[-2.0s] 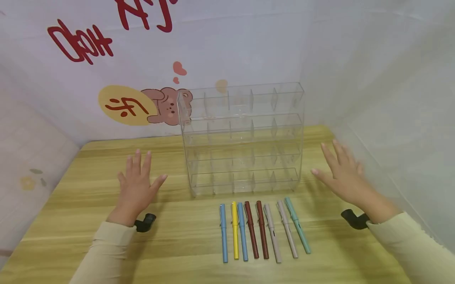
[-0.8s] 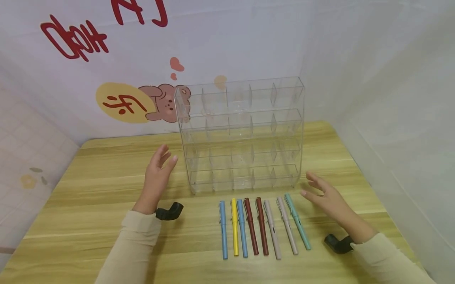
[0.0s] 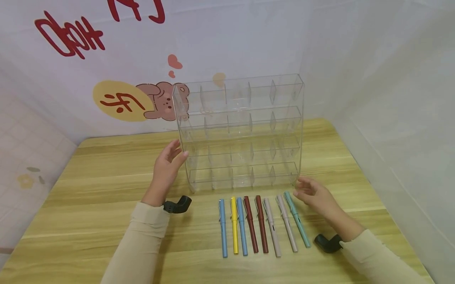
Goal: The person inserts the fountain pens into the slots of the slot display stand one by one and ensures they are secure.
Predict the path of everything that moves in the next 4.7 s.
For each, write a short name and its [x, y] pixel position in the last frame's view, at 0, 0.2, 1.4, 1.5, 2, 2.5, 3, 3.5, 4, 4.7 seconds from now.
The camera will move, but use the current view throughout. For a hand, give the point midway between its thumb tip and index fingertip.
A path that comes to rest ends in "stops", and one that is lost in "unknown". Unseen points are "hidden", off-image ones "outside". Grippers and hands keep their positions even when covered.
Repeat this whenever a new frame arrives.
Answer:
mint green fountain pen: [297, 219] [297, 219] [299, 220] [299, 220] [300, 214] [300, 191] [295, 164] [287, 135] [280, 101] [273, 71]
right hand: [298, 186] [296, 189] [287, 200] [288, 200] [293, 192] [301, 166] [301, 142] [297, 110] [299, 76] [300, 50]

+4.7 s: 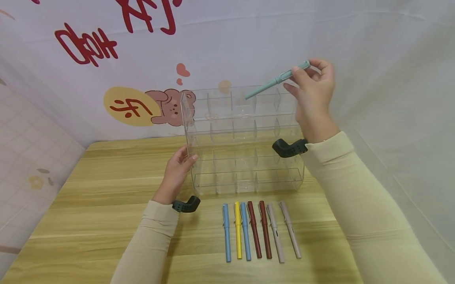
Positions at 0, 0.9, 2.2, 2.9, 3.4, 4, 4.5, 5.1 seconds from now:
mint green fountain pen: [278, 80] [260, 87] [255, 96] stops
right hand: [303, 61] [278, 72] [269, 82] [276, 82] [293, 111] [295, 173] [289, 197] [284, 208]

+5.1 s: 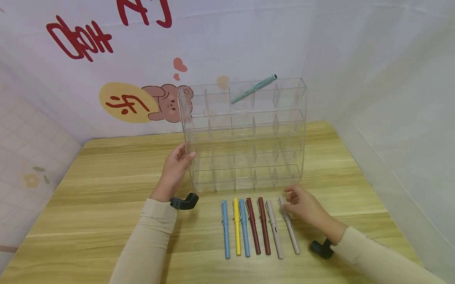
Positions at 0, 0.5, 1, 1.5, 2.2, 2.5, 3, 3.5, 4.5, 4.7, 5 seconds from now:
pale gray fountain pen: [289, 226] [290, 226] [290, 224] [292, 217] [299, 177] [303, 151] [306, 109] [312, 79] [288, 79] [286, 81] [282, 84]
right hand: [284, 201] [280, 206] [281, 206] [286, 193] [303, 153] [315, 128] [328, 88] [339, 59] [310, 62] [307, 66] [301, 70]

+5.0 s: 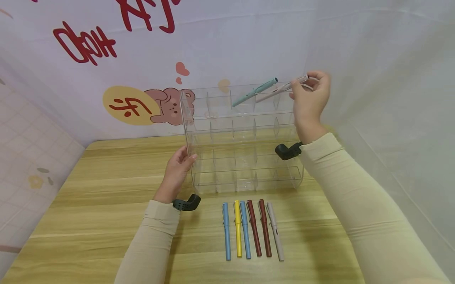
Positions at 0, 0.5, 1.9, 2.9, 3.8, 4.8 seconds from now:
right hand: [301, 75] [296, 78] [291, 150] [272, 201] [267, 212] [273, 202]

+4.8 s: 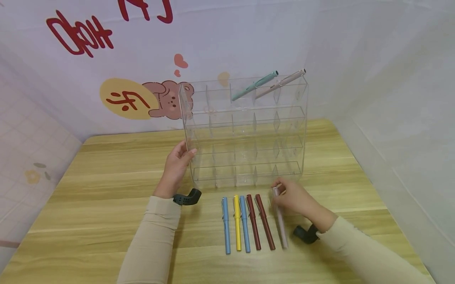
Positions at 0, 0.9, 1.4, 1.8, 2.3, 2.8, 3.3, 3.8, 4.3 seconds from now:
pale gray fountain pen: [280, 218] [283, 169] [280, 139] [276, 119] [271, 108] [264, 110] [259, 114] [256, 116] [256, 118]
right hand: [273, 195] [291, 147] [295, 119] [296, 101] [294, 94] [283, 99] [274, 102] [271, 105] [269, 107]

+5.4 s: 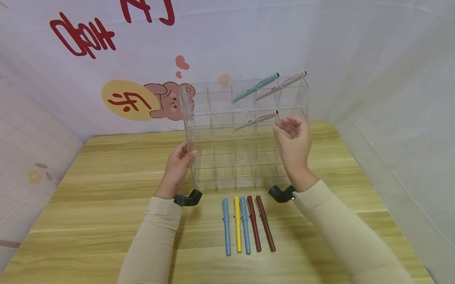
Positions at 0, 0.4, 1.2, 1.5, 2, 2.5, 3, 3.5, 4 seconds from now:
dark red fountain pen: [265, 223] [265, 223] [265, 223] [265, 223] [265, 223] [266, 224] [267, 224] [269, 220] [277, 199]
right hand: [281, 122] [278, 155] [264, 190] [261, 197] [257, 201] [256, 204] [258, 206] [260, 199] [273, 176]

